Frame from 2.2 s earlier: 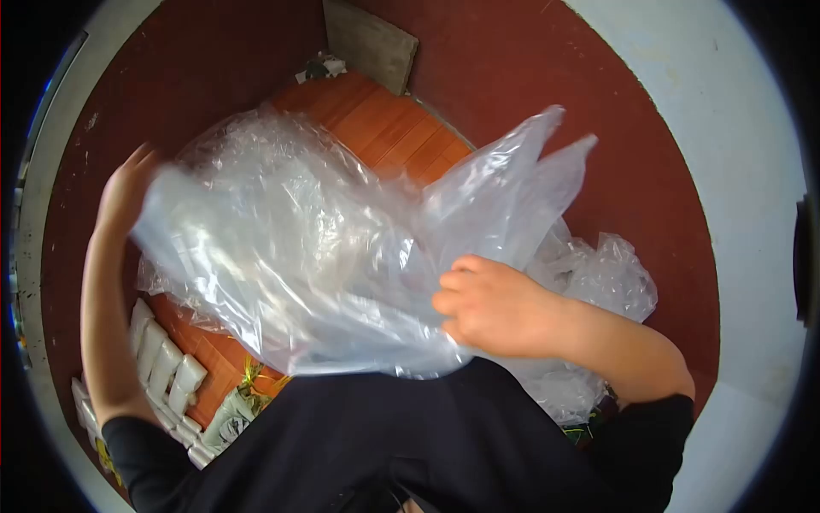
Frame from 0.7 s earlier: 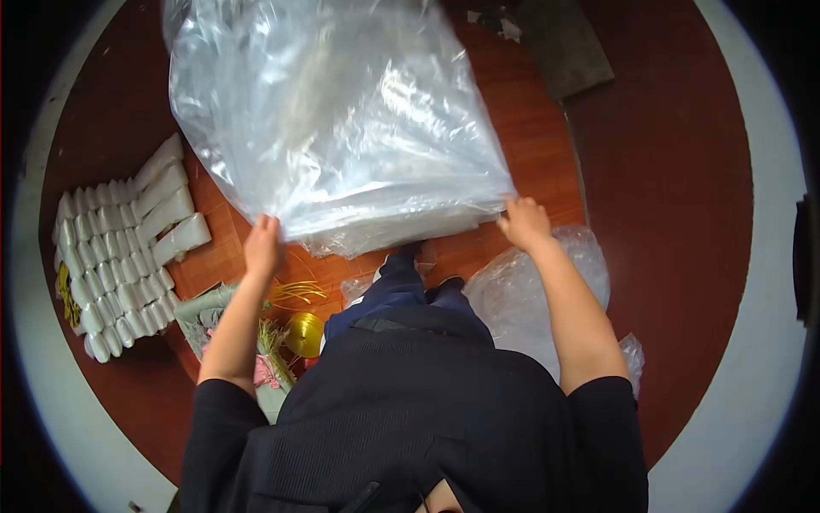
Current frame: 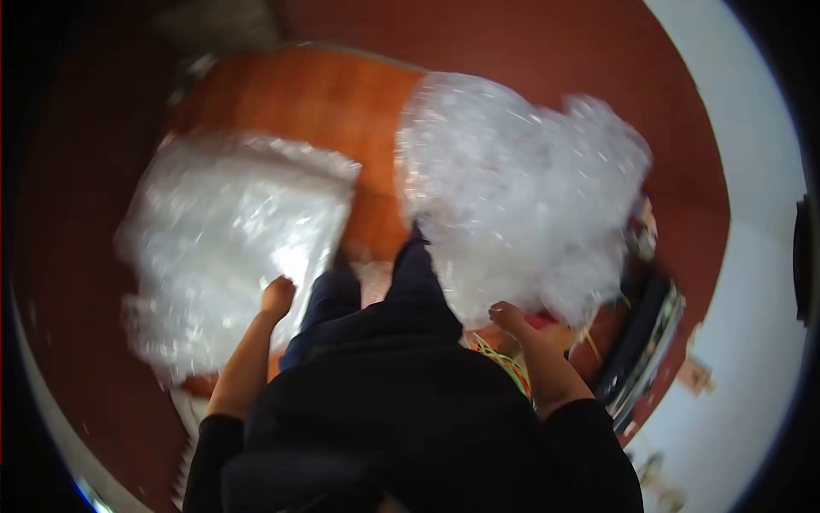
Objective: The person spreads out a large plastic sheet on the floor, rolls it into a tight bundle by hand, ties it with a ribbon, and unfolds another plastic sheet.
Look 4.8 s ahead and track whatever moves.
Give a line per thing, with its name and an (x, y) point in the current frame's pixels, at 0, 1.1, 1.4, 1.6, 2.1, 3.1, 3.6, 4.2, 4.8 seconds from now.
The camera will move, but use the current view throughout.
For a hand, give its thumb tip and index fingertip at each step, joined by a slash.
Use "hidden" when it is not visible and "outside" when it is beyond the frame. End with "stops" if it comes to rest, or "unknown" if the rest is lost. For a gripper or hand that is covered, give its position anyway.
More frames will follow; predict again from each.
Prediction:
clear plastic sheet: hidden (608, 176) (620, 157) (659, 151) (624, 190) (271, 174) (123, 272) (171, 215) (303, 240)
left hand: (294, 286)/(290, 287) (474, 230)/(466, 229) (449, 242)/(437, 244) (530, 205)/(512, 167) (425, 172)/(422, 160) unknown
right hand: (490, 311)/(491, 311) (606, 197)/(626, 194) (607, 145)/(602, 147) (684, 143)/(678, 134) unknown

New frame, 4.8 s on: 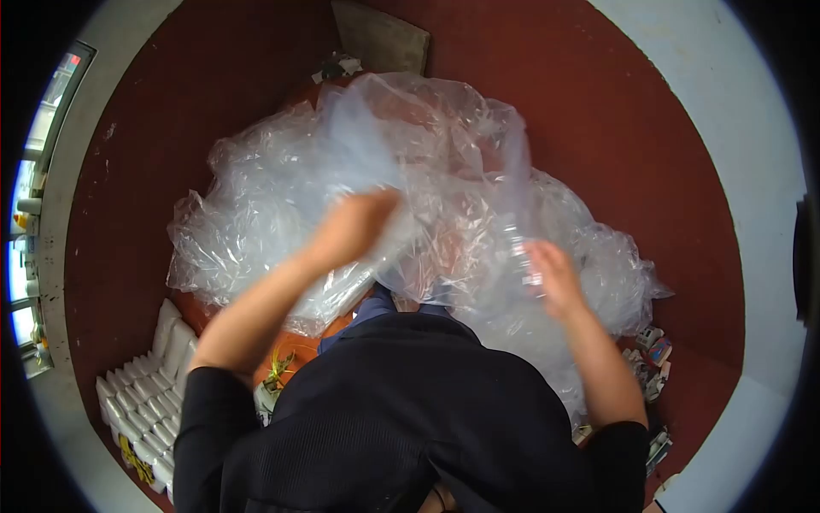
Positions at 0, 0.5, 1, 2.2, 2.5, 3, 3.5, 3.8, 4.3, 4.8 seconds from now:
clear plastic sheet: (429, 180) (500, 224) (588, 284) (555, 274) (531, 234) (395, 170) (348, 225) (406, 211) (442, 231) (169, 201)
left hand: (385, 214)/(396, 200) (380, 161)/(379, 160) (421, 238)/(421, 232) (373, 183)/(374, 160) (288, 101)/(290, 102) (86, 261)/(82, 244) (169, 147)/(172, 130) (469, 100)/(506, 91) (342, 248)/(342, 238) (112, 293)/(107, 285)
right hand: (532, 247)/(522, 250) (671, 324)/(670, 297) unknown

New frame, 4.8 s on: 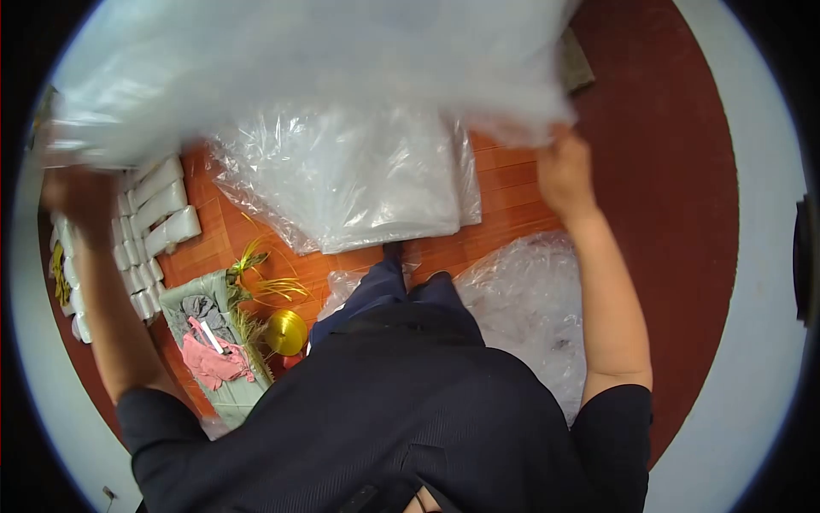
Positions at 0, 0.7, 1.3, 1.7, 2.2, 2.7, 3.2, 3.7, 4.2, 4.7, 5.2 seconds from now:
clear plastic sheet: (314, 64) (383, 144) (411, 155) (418, 154) (403, 149) (400, 152) (396, 157) (393, 160) (397, 161) hidden hidden
left hand: (123, 133)/(122, 117) (379, 191)/(378, 177) (423, 188)/(441, 194) (433, 181)/(443, 184) (423, 183)/(427, 185) (420, 184)/(425, 185) (422, 191)/(421, 191) (415, 188)/(417, 191) (390, 183)/(393, 171) (357, 219)/(348, 200) (370, 230)/(365, 210)
right hand: (551, 148)/(550, 133) (447, 209)/(446, 218) (450, 223)/(458, 222) (447, 204)/(450, 207) (431, 198)/(431, 198) (445, 198)/(448, 200) (430, 203)/(429, 205) (439, 208)/(445, 205) (473, 216)/(475, 217) (401, 217)/(403, 195) (423, 212)/(414, 195)

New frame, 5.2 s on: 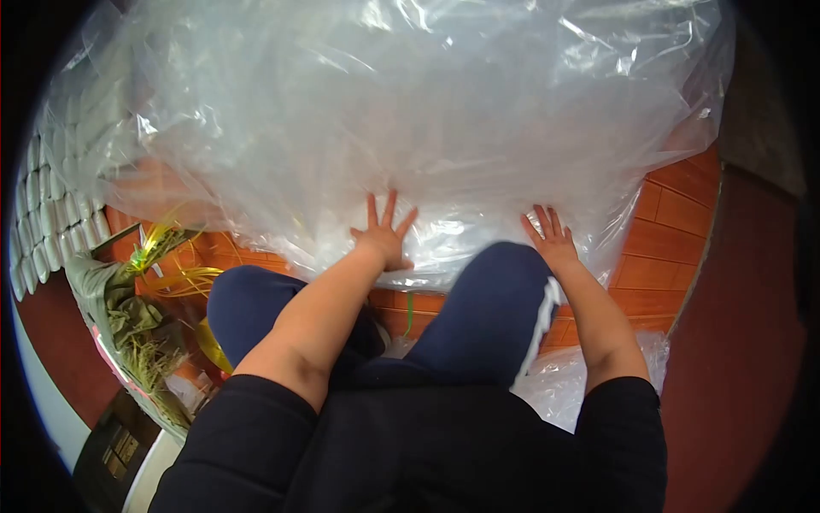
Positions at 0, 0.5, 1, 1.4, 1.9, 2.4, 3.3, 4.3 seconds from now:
stack of clear plastic sheets: (404, 135) (404, 135) (418, 74) (425, 70) (400, 66) (433, 124) (400, 109) (501, 43)
left hand: (411, 270)/(412, 213) (520, 234)/(535, 223) outside outside outside outside (317, 183)/(309, 173) (392, 334)/(443, 301)
right hand: (529, 259)/(526, 217) (575, 223)/(595, 192) unknown

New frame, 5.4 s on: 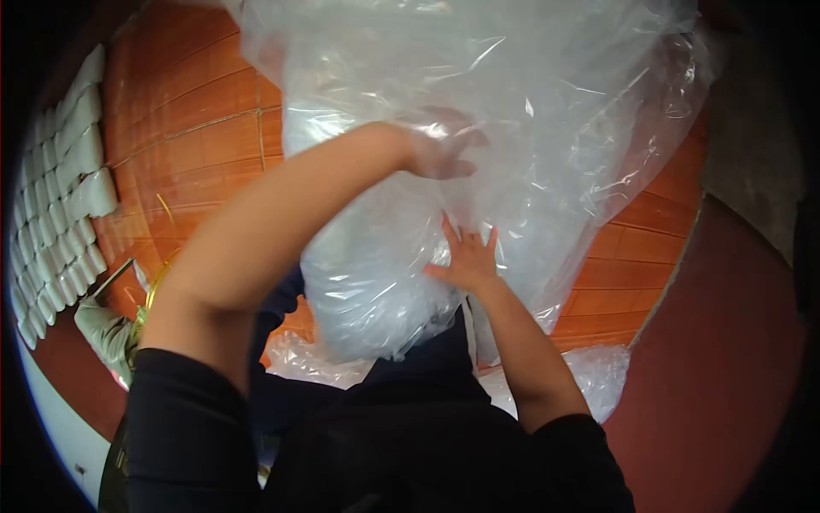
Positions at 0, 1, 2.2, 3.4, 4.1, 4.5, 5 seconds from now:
stack of clear plastic sheets: (461, 160) (432, 171) (408, 81) (418, 68) (423, 61) (380, 63) (313, 108)
left hand: (464, 167)/(474, 140) (388, 124)/(421, 115) (302, 127)/(315, 54) (427, 77)/(432, 36) (424, 94)/(414, 52) (419, 93)/(413, 67) (231, 166)/(241, 152)
right hand: (427, 272)/(445, 218) (344, 307)/(376, 270) (540, 158)/(587, 152) (400, 69)/(420, 52) (557, 108)/(601, 101) (441, 112)/(442, 68) (303, 180)/(287, 147)

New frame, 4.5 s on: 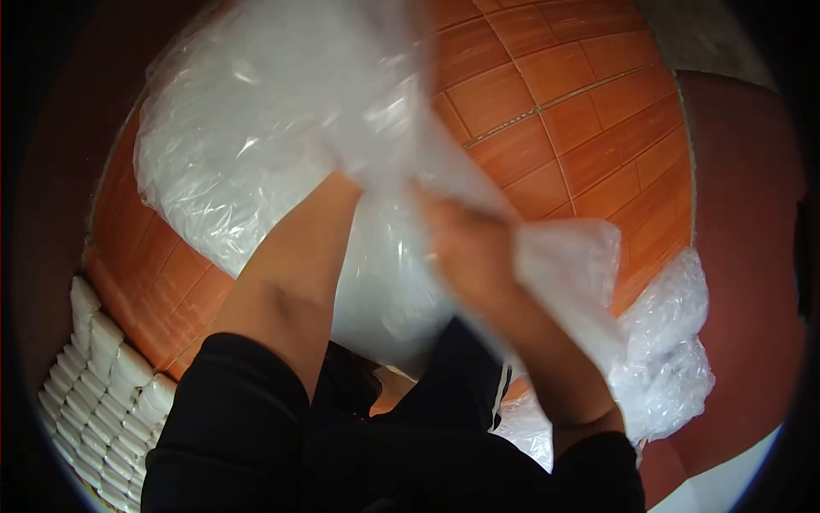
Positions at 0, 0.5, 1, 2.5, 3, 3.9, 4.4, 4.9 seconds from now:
stack of clear plastic sheets: (346, 180) (321, 264) (334, 277) (385, 285) (396, 273) (403, 267) (388, 224) (365, 203)
left hand: (394, 170)/(371, 147) (289, 355)/(287, 336) (298, 352)/(309, 310) (325, 333)/(334, 294) (315, 294)/(292, 272) (288, 266)/(294, 251) (249, 117)/(206, 124) (252, 101)/(214, 96)
right hand: (447, 219)/(420, 177) (356, 324)/(323, 306) (341, 343)/(318, 329) (543, 360)/(545, 355) (511, 362)/(512, 348) (504, 357)/(505, 348) (425, 218)/(465, 189) (420, 198)/(463, 175)

